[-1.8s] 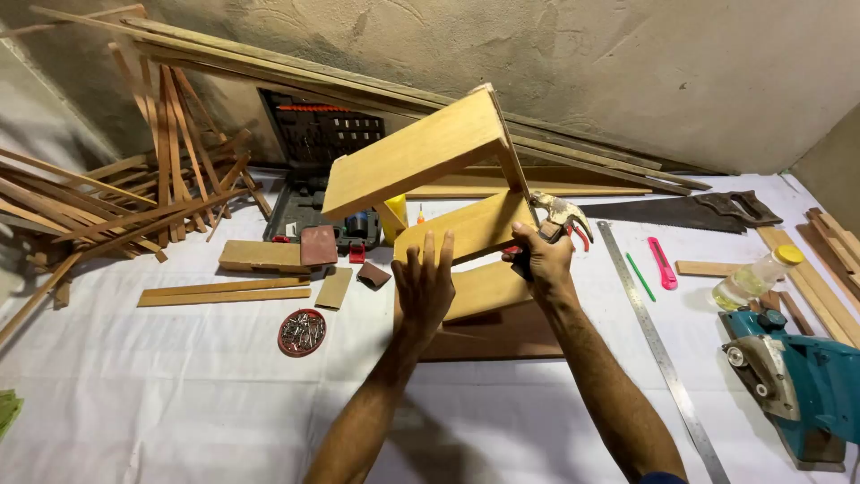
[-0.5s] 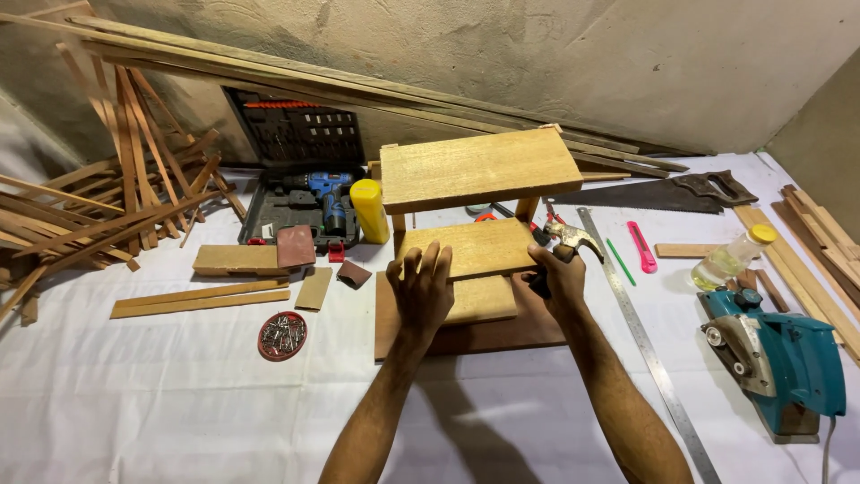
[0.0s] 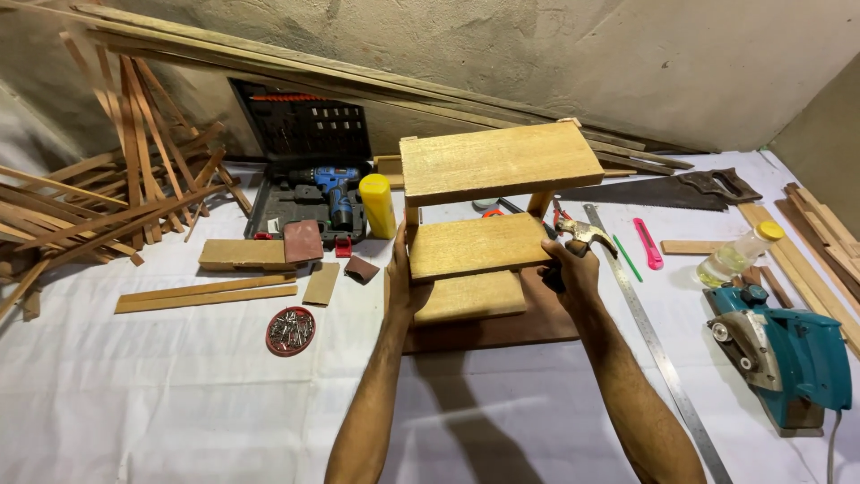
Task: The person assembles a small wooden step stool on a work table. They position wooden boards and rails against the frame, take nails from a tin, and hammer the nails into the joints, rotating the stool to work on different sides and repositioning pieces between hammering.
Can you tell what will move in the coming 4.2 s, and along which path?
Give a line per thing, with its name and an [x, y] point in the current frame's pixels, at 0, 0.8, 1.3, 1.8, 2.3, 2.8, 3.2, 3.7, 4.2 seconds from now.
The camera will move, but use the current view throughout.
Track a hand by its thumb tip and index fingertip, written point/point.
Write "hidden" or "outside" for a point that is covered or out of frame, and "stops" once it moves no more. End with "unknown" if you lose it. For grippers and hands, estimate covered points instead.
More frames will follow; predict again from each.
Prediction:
wooden step stool frame: [481, 229] [479, 220] [475, 254] [478, 269] [472, 267] [478, 278] [487, 276] [498, 270] [502, 275]
claw hammer: [579, 243] [545, 246] [512, 293] [510, 295] [537, 252] [533, 251] [528, 251] [436, 291] [422, 288]
left hand: [439, 265]/[403, 220] [466, 253]/[410, 184] [500, 266]/[461, 196] [506, 284]/[479, 210] [493, 289]/[476, 212] [495, 300]/[482, 217] [499, 317]/[477, 222] [425, 319]/[406, 307] [396, 317]/[391, 313]
right hand: [547, 241]/[553, 246] [518, 246]/[528, 249] [495, 287]/[491, 288] [496, 291]/[493, 293] [512, 252]/[520, 252] [510, 253]/[512, 251] [509, 257]/[516, 245] [418, 306]/[421, 295] [406, 305]/[414, 306]

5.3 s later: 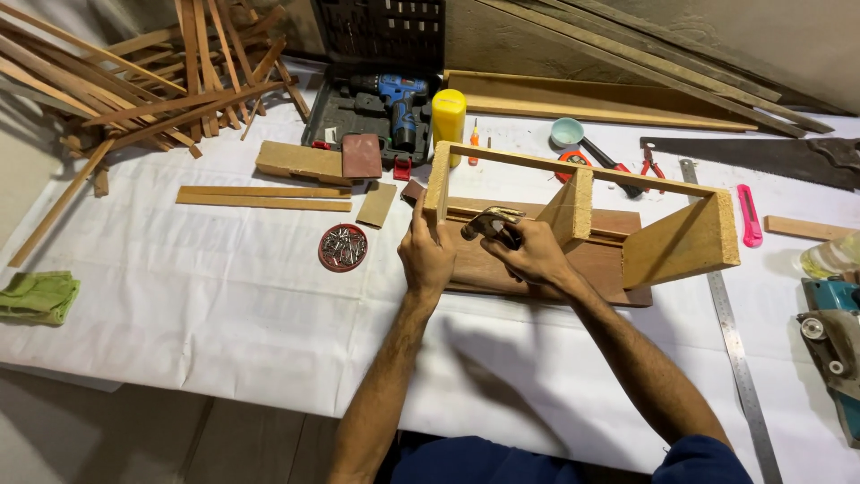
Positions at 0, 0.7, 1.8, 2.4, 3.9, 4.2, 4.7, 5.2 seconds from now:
claw hammer: [500, 230] [405, 271] [396, 282] stops
thin wooden rail: [263, 203] [263, 203] [263, 203] [269, 188] [403, 158] [498, 163] [590, 172] [608, 170]
left hand: [438, 224]/[420, 192] [391, 274]/[392, 255] [330, 208]/[334, 199] [330, 201]/[332, 190] [511, 185]/[502, 169] [590, 187]/[587, 176] [655, 194]/[661, 182] [665, 193]/[669, 185]
right hand: [486, 246]/[491, 240] [403, 285]/[413, 270] [361, 208]/[359, 197] [364, 203]/[363, 192] [536, 185]/[537, 175] [626, 194]/[619, 177] [693, 206]/[704, 180] [714, 204]/[725, 183]

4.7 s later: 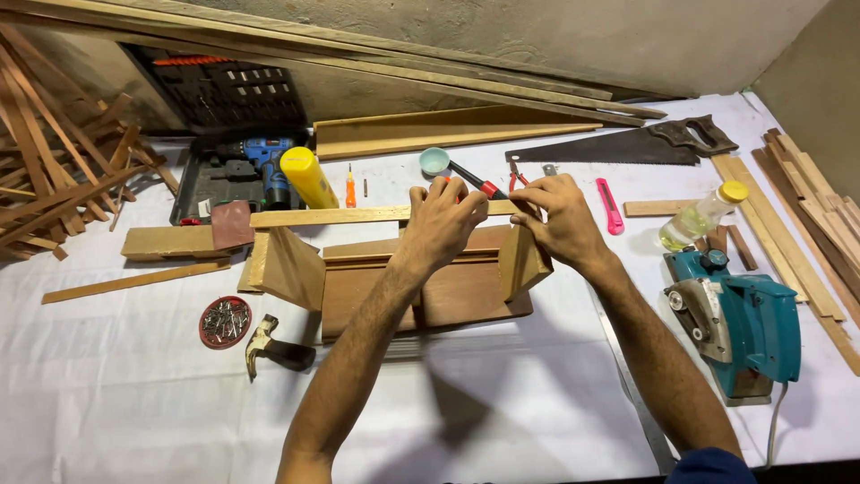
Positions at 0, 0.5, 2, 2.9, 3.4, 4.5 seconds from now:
thin wooden rail: [392, 214] [405, 209] [407, 210] [414, 206] [417, 205] [421, 201]
left hand: [480, 214]/[482, 202] [486, 213]/[487, 204] [270, 206]/[262, 200] [265, 213]/[288, 219] [273, 212]/[277, 205] [278, 210]/[284, 200]
right hand: [511, 220]/[510, 196] [530, 214]/[537, 192] [360, 225]/[362, 199] [360, 223]/[360, 201] [359, 222]/[359, 202] [363, 217]/[369, 206]

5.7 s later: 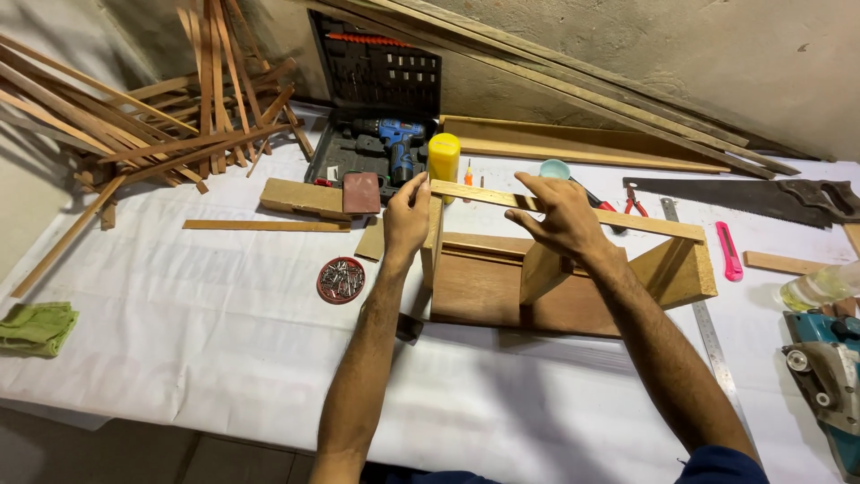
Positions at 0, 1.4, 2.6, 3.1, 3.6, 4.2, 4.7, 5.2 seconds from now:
claw hammer: [403, 325] [403, 325] [403, 325] [386, 300] [370, 285] [461, 167] [462, 176] [464, 175]
thin wooden rail: [562, 210] [584, 212] stops
small metal nail: hidden hidden hidden [347, 282] [316, 261] [428, 180] [442, 181] [441, 182]
left hand: [425, 184]/[424, 174] [343, 286]/[341, 272] [342, 271]/[342, 260] [355, 284]/[353, 279] [320, 259]/[318, 256] [429, 184]/[425, 179] [441, 187]/[438, 179] [438, 185]/[434, 181]
right hand: [509, 218]/[519, 179] [356, 276]/[348, 271] [352, 264]/[354, 259] [377, 315]/[391, 290] [361, 294]/[381, 296] [466, 184]/[469, 160] [459, 192]/[473, 174] [459, 196]/[472, 175]

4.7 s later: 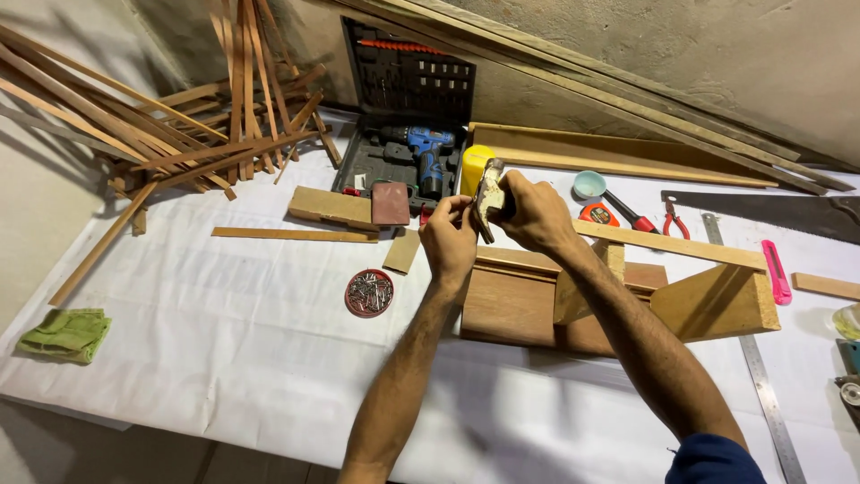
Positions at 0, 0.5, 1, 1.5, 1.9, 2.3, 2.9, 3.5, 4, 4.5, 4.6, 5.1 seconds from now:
claw hammer: [493, 196] [495, 195] [497, 194] [498, 196] [498, 195] [501, 190] [513, 174] [482, 198] [395, 259] [403, 265] [405, 264] [399, 259]
small metal nail: [472, 202] [471, 203] [473, 201] [474, 203] [474, 204] [476, 202] [475, 207] [449, 206] [377, 282] hidden hidden hidden
left hand: [471, 208]/[468, 199] [467, 206]/[463, 202] [472, 204]/[471, 201] [473, 208]/[471, 203] [472, 210]/[473, 202] [475, 210]/[475, 201] [472, 211]/[470, 203] [445, 214]/[444, 200] [376, 288]/[377, 282] [376, 277]/[375, 269] [380, 275]/[379, 266] [373, 272]/[375, 270]
right hand: [488, 213]/[504, 194] [489, 218]/[503, 195] [491, 216]/[505, 191] [495, 218]/[505, 193] [495, 217]/[505, 191] [499, 215]/[507, 188] [513, 201]/[513, 179] [468, 217]/[479, 203] [382, 275]/[396, 264] [397, 281]/[405, 277] [398, 280]/[407, 273] [392, 275]/[400, 272]

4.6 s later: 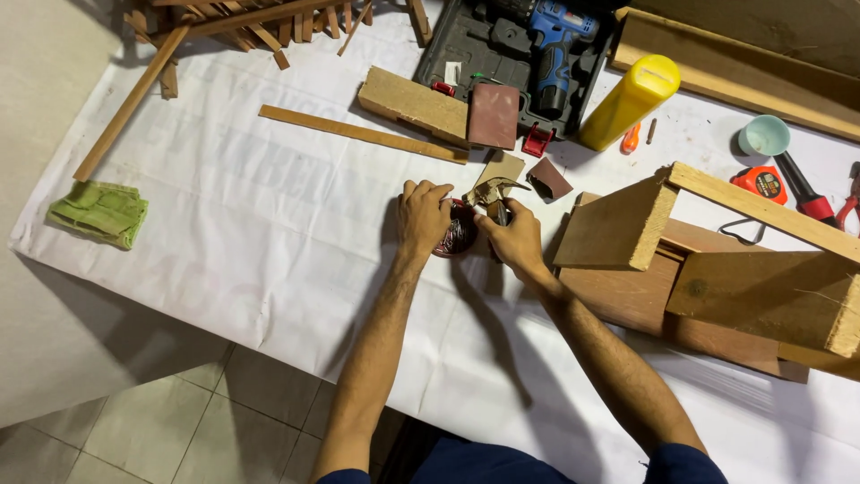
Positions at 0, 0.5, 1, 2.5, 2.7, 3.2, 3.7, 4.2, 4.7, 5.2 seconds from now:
claw hammer: [496, 204] [492, 199] [485, 202] [748, 150] [751, 149] [761, 143] [764, 153] [765, 154] [748, 162] [742, 171]
small metal nail: hidden [451, 204] [450, 228] [642, 161] [643, 159] [645, 164] [653, 163] [655, 166] [649, 165] [654, 174]
left hand: [449, 202]/[449, 189] [446, 201]/[447, 197] [445, 234]/[451, 222] [636, 170]/[638, 157] [637, 168]/[637, 155] [635, 169]/[640, 156] [647, 166]/[648, 152] [648, 169]/[655, 154] [643, 166]/[647, 151] [637, 190]/[642, 166]
right hand: [479, 218]/[488, 209] [474, 214]/[482, 209] [460, 224]/[466, 211] [729, 174]/[711, 172] [732, 177]/[714, 172] [751, 179]/[748, 147] [759, 187]/[763, 150] [749, 194]/[743, 167] [745, 197]/[735, 170] [737, 200]/[735, 167]

